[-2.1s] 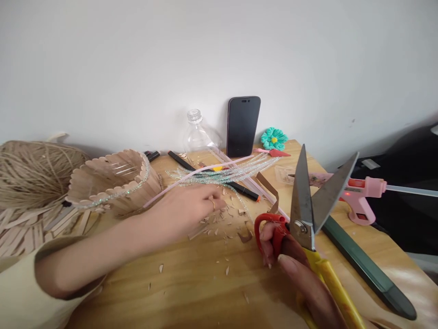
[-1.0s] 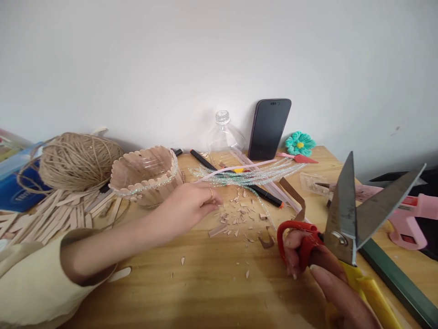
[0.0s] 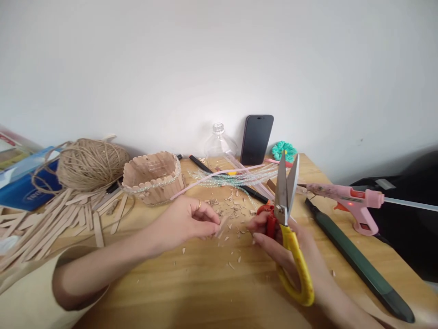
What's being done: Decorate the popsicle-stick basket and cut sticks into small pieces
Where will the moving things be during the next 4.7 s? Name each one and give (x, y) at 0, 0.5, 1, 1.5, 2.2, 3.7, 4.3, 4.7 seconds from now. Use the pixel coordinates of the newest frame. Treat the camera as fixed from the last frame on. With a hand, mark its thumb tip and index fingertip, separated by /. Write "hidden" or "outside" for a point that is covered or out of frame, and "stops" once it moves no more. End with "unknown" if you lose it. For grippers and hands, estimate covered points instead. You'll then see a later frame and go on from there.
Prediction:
scissors with red and yellow handles: (282, 218) (253, 214) (251, 208) (249, 212) (253, 211) (251, 209) (227, 225) (228, 226)
short popsicle stick piece: (222, 226) (210, 243) (200, 249) (204, 244) (206, 247) (209, 206) (188, 186) (188, 188)
left hand: (219, 229)/(218, 229) (213, 242)/(210, 244) (207, 241)/(203, 248) (214, 230)/(207, 244) (214, 232)/(204, 248) (213, 206)/(208, 206) (193, 187)/(186, 187) (194, 189)/(185, 189)
right hand: (249, 232)/(255, 226) (213, 237)/(228, 230) (203, 238)/(219, 231) (206, 233)/(226, 226) (212, 232)/(229, 227) (214, 225)/(231, 223) (205, 250)/(218, 239) (210, 252)/(217, 240)

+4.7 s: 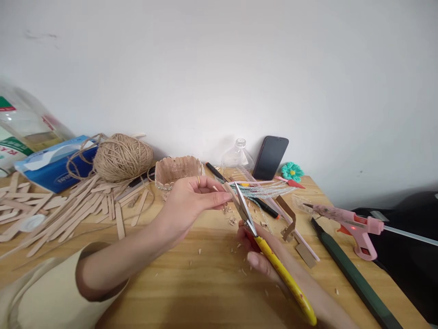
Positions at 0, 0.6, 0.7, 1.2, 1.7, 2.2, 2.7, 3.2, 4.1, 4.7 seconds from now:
scissors with red and yellow handles: (254, 232) (252, 232) (251, 232) (252, 231) (253, 233) (254, 235) (254, 233) (253, 237) (249, 234) (283, 228)
short popsicle stick piece: (231, 193) (228, 192) (227, 192) (226, 190) (226, 191) (226, 191) (226, 193) (228, 200) (228, 199) (240, 231)
left hand: (236, 195)/(225, 194) (234, 194)/(223, 196) (234, 195)/(223, 196) (232, 193)/(220, 194) (233, 197)/(222, 197) (233, 197)/(221, 197) (234, 200)/(223, 199) (238, 207)/(225, 204) (233, 203)/(225, 203) (226, 242)/(236, 252)
right hand: (241, 252)/(240, 244) (237, 250)/(241, 248) (237, 252)/(243, 249) (242, 254)/(248, 254) (244, 253)/(247, 253) (246, 257)/(257, 260) (249, 258)/(255, 260) (247, 260)/(245, 256) (244, 258)/(244, 255) (238, 244)/(248, 244)

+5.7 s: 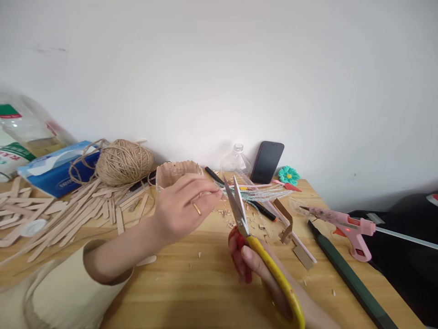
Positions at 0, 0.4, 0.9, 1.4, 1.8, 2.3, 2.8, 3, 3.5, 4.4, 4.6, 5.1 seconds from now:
scissors with red and yellow handles: (245, 232) (242, 236) (242, 236) (244, 232) (243, 232) (242, 232) (242, 234) (243, 235) (243, 235) (242, 237) (244, 237) (254, 223)
short popsicle stick piece: (223, 192) (222, 193) (218, 191) (220, 194) (222, 195) (222, 196) (222, 197) (222, 197) (222, 200) stops
left hand: (217, 194)/(221, 199) (213, 208)/(219, 203) (215, 210)/(220, 204) (214, 193)/(218, 198) (227, 198)/(225, 200) (227, 202)/(226, 206) (227, 202)/(227, 206) (226, 203)/(226, 207) (226, 204)/(226, 208) (228, 204)/(224, 207) (224, 204)/(221, 207) (224, 206)/(221, 200)
right hand: (239, 247)/(235, 259) (228, 253)/(232, 259) (226, 249)/(238, 257) (227, 245)/(242, 254) (229, 246)/(238, 253) (230, 247)/(236, 254) (229, 248)/(239, 255) (231, 248)/(241, 257) (231, 249)/(242, 258) (225, 250)/(246, 263) (228, 250)/(247, 262) (251, 233)/(245, 247)

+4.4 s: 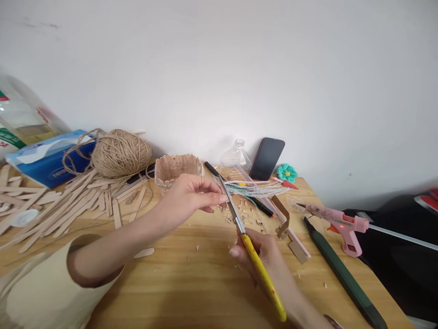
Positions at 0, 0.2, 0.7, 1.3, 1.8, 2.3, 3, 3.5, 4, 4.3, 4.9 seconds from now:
scissors with red and yellow handles: (242, 231) (244, 232) (254, 218) (249, 206) (254, 202) (247, 204) (227, 225) stops
short popsicle stick piece: (225, 196) (224, 196) (225, 197) (216, 213) (218, 216) (219, 216) (213, 207) (212, 210) (211, 211) (210, 212) (207, 211)
left hand: (229, 198)/(226, 202) (226, 199)/(223, 202) (226, 200)/(223, 195) (224, 204)/(221, 206) (221, 205)/(222, 209) (224, 211)/(219, 209) (216, 198)/(210, 199) (212, 201)/(205, 205) stops
right hand: (225, 244)/(244, 257) (228, 244)/(246, 256) (251, 228)/(244, 242) (218, 219)/(226, 213) (216, 224)/(225, 219) (221, 220)/(226, 229) (210, 245)/(212, 236) (207, 244)/(210, 235) (208, 246)/(216, 245) (211, 247)/(222, 249) (215, 247)/(217, 247)

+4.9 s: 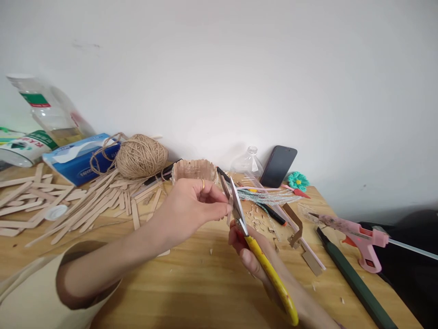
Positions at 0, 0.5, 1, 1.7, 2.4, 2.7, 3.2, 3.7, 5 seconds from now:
scissors with red and yellow handles: (246, 231) (247, 232) (247, 232) (248, 231) (249, 233) (247, 233) (247, 233) (257, 224) (250, 228)
short popsicle stick piece: (229, 216) (228, 215) (228, 206) (233, 210) (228, 206) (227, 203) (227, 202) (228, 198) (232, 192)
left hand: (231, 208)/(227, 208) (230, 208)/(226, 208) (229, 208)/(225, 206) (238, 211)/(231, 212) (226, 210)/(225, 206) (223, 206)/(224, 204) (222, 204)/(226, 204) (224, 199)/(229, 198) (231, 195)/(224, 188)
right hand: (238, 250)/(236, 251) (238, 250)/(243, 254) (237, 248)/(244, 252) (239, 247)/(241, 250) (240, 249)/(245, 252) (232, 245)/(244, 252) (231, 246)/(247, 254) (249, 241)/(248, 252) (246, 244)/(238, 252)

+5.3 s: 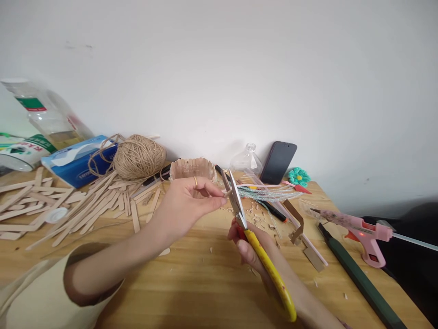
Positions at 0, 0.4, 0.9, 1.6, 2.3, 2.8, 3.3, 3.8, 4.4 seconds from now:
scissors with red and yellow handles: (244, 226) (253, 223) (271, 218) (262, 217) (259, 223) (260, 220) (260, 219) (259, 221) (255, 223)
short popsicle stick piece: (227, 195) (229, 210) (234, 223) (230, 225) (232, 225) (232, 225) (232, 225) (229, 227) (227, 230)
tiny wood chip: (211, 249) (211, 249) (211, 249) (211, 249) (211, 249) (211, 249) (217, 237) (224, 224) (223, 226)
left hand: (229, 199)/(222, 200) (230, 203)/(228, 207) (236, 224)/(235, 225) (227, 221)/(225, 224) (227, 220)/(226, 222) (210, 242)/(216, 241) (211, 246)/(215, 250) (223, 226)/(222, 220) (223, 228)/(224, 224)
right hand: (234, 242)/(232, 248) (232, 236)/(233, 236) (236, 231)/(244, 233) (234, 234)/(242, 232) (233, 233)/(241, 231) (233, 232)/(242, 231) (233, 231)/(243, 230) (232, 236)/(238, 234) (231, 241)/(237, 236)

